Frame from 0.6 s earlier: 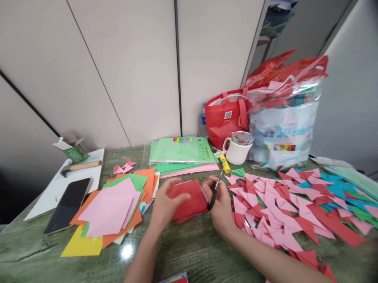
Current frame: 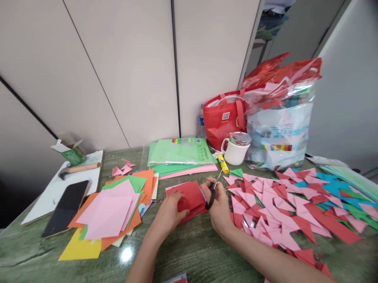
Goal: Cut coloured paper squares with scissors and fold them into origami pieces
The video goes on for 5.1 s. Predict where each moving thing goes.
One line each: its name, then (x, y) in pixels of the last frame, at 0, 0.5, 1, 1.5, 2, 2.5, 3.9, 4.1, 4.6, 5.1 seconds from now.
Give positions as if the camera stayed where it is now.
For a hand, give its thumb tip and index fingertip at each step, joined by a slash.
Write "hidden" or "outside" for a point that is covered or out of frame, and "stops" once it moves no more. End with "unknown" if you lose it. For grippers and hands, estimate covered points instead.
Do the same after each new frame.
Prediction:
black-handled scissors: (213, 191) (209, 193) (210, 193) (211, 194) (209, 197) (208, 200) (196, 194) (197, 206) (203, 195) (187, 214)
red paper sheet: (189, 197) (179, 185) (184, 183) (191, 182) (191, 177) (186, 179) (167, 184) (158, 177) (163, 177) (160, 175)
left hand: (185, 210)/(188, 201) (160, 181)/(165, 182) (165, 180)/(162, 175) (186, 188)/(186, 188) (190, 191)/(193, 186) (183, 186)/(184, 178) (160, 180)/(162, 178) (152, 178)/(153, 175) (172, 180)/(171, 176) (169, 179)/(175, 179)
right hand: (204, 184)/(207, 181) (195, 191)/(203, 180) (198, 188)/(204, 182) (197, 189)/(205, 180) (194, 193)/(203, 183) (193, 196)/(202, 186) (198, 201)/(191, 190) (185, 207)/(188, 194) (192, 195)/(191, 184) (181, 232)/(179, 219)

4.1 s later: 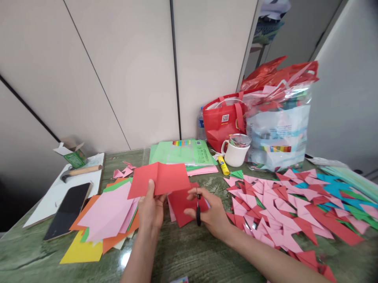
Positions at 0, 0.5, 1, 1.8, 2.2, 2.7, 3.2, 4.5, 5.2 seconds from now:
black-handled scissors: (198, 208) (204, 198) (188, 216) (191, 212) stops
red paper sheet: (159, 179) (164, 179) (162, 178) (171, 182) (171, 182) (171, 181) (171, 182) (176, 183) (176, 184)
left hand: (153, 181)/(154, 177) (173, 182)/(172, 179) (170, 182)/(176, 182) (179, 187)/(182, 196) (179, 188)/(183, 195) (178, 188)/(183, 199) (179, 189)/(183, 198) (176, 189)/(174, 186) (176, 189)/(175, 189)
right hand: (186, 210)/(189, 197) (192, 197)/(192, 187) (182, 234)/(180, 221) (182, 222)/(180, 213) (183, 223)/(181, 213) (182, 223)/(182, 215) (180, 224)/(184, 217) (181, 222)/(183, 214) (179, 218)/(185, 217)

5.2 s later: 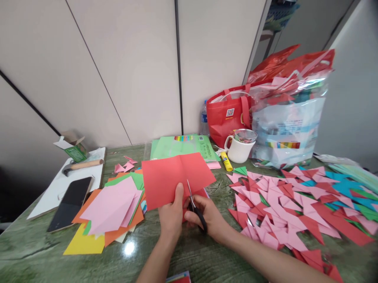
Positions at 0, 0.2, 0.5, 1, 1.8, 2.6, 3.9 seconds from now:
black-handled scissors: (194, 206) (194, 207) (195, 206) (195, 204) (195, 205) (216, 192) (215, 190)
red paper sheet: (178, 179) (178, 180) (178, 181) (179, 180) (179, 180) (158, 176) (183, 196)
left hand: (178, 185)/(176, 184) (178, 185)/(176, 184) (181, 186)/(177, 183) (181, 186)/(178, 183) (181, 186)/(180, 184) (163, 178)/(155, 170) (169, 185)/(170, 185)
right hand: (181, 214)/(186, 212) (182, 213)/(186, 213) (183, 215)/(186, 208) (182, 214)/(189, 210) (182, 209)/(189, 210) (204, 187)/(208, 180) (202, 185)/(199, 181)

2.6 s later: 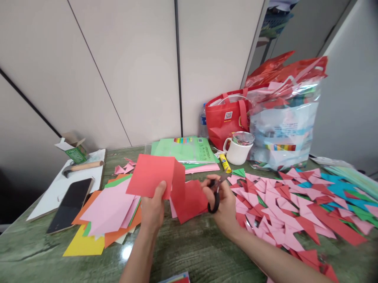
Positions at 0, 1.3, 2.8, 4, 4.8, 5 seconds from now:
black-handled scissors: (215, 193) (214, 191) (193, 210) stops
red paper sheet: (158, 178) (183, 197) hidden (173, 181) stops
left hand: (163, 180)/(156, 171) (169, 186)/(170, 186) unknown
right hand: (203, 188)/(207, 181) (202, 186)/(199, 183) (184, 223)/(185, 211) (183, 230)/(183, 209) (182, 221)/(183, 209) (182, 219)/(183, 209)

